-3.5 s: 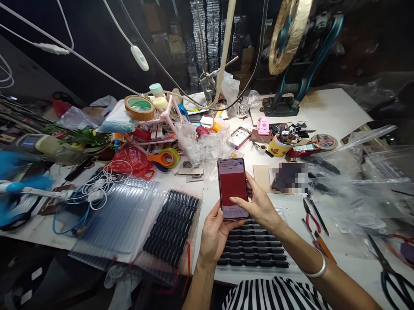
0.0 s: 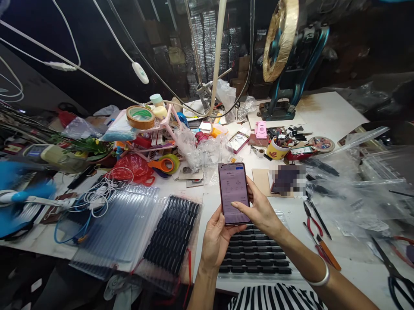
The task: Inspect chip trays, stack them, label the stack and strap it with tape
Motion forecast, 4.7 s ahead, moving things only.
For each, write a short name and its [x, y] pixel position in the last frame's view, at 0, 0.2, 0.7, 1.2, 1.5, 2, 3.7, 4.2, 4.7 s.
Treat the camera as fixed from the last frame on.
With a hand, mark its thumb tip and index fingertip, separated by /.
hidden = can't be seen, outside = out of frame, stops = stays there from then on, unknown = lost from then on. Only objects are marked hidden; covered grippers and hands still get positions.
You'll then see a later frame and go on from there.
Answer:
smartphone in pink case: [234, 194] [234, 194] [234, 194] [233, 193] [237, 196] [246, 204] [262, 122] [264, 117] [264, 117]
left hand: [224, 213]/[228, 199] [224, 213]/[229, 199] [224, 213]/[229, 199] [223, 212]/[228, 199] [223, 213]/[230, 202] [229, 216]/[240, 209] unknown
right hand: [234, 201]/[237, 176] [234, 201]/[238, 175] [233, 201]/[237, 176] [243, 183]/[235, 175] [248, 166]/[238, 170] [265, 171]/[234, 167] [253, 111]/[262, 106] [250, 225]/[247, 218] outside

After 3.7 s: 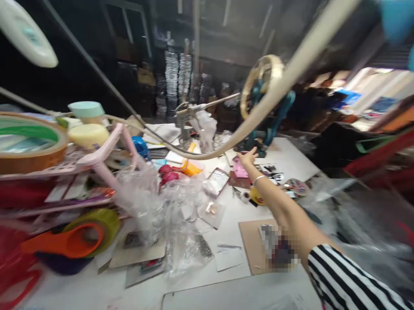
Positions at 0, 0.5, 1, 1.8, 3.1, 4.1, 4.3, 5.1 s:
right hand: [237, 150]/[245, 146] outside outside outside outside outside outside outside

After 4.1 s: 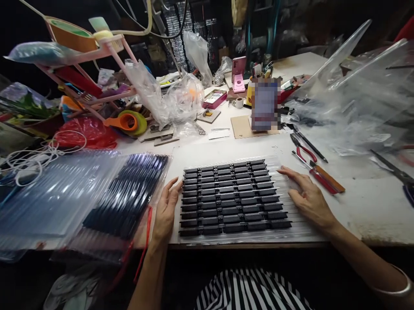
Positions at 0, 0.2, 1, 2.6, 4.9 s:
left hand: [176, 189]/[178, 179] [168, 190]/[169, 177] [169, 189]/[168, 175] [171, 226]/[172, 209] [78, 252]/[78, 253]
right hand: [290, 188]/[277, 170] [293, 187]/[285, 168] [296, 187]/[286, 171] [304, 213]/[296, 193] unknown

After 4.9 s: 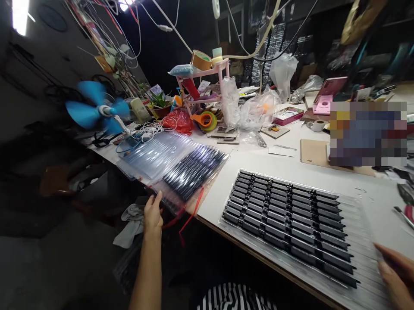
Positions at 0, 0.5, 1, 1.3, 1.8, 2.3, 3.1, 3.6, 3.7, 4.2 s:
clear ribbed plastic tray cover: [191, 172] [237, 145] [292, 216] [290, 215] [285, 217] [289, 217] [290, 218] stops
left hand: [161, 191]/[159, 191] [192, 181]/[190, 170] [231, 189]/[233, 179] [242, 189]/[242, 178] [244, 188]/[243, 174] [274, 204]/[273, 182] [311, 228]/[299, 197] [310, 220]/[297, 198] [307, 223]/[297, 198] [235, 204]/[233, 194]

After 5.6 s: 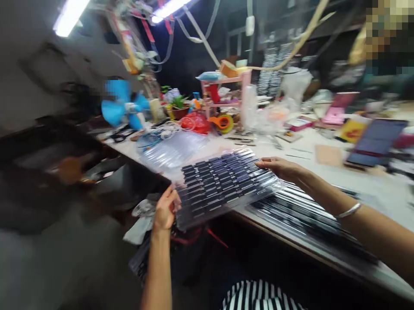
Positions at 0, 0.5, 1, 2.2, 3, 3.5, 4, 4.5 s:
clear tray of black chips: [223, 183] [309, 204] [311, 206] [332, 200] [332, 200] [330, 206] [341, 210] [353, 211]
clear ribbed plastic tray cover: [223, 182] [308, 202] [309, 205] [207, 160] [218, 161] stops
left hand: [180, 192]/[179, 183] [265, 172]/[263, 170] [258, 176]/[258, 173] [198, 181]/[187, 174] [273, 201]/[267, 183] [256, 187]/[251, 184] [263, 179]/[264, 180] [258, 163]/[266, 156]
right hand: [255, 163]/[257, 170] [382, 212]/[388, 222] [402, 230]/[392, 221] [377, 252]/[378, 217] outside outside/[397, 237] outside/[410, 218] outside/[405, 216]

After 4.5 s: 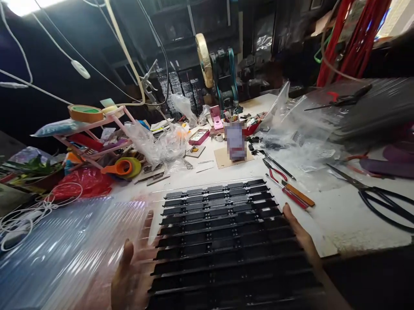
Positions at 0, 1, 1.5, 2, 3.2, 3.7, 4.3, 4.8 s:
clear tray of black chips: [223, 245] [224, 234] [221, 238] [217, 238] [217, 230] [223, 232] [220, 232] [219, 227]
left hand: [135, 238]/[151, 214] [157, 254]/[163, 220] [156, 248]/[163, 222] [157, 247]/[162, 223] [151, 240]/[163, 220] [160, 244]/[167, 221] [160, 239]/[168, 220] [150, 239]/[171, 225]

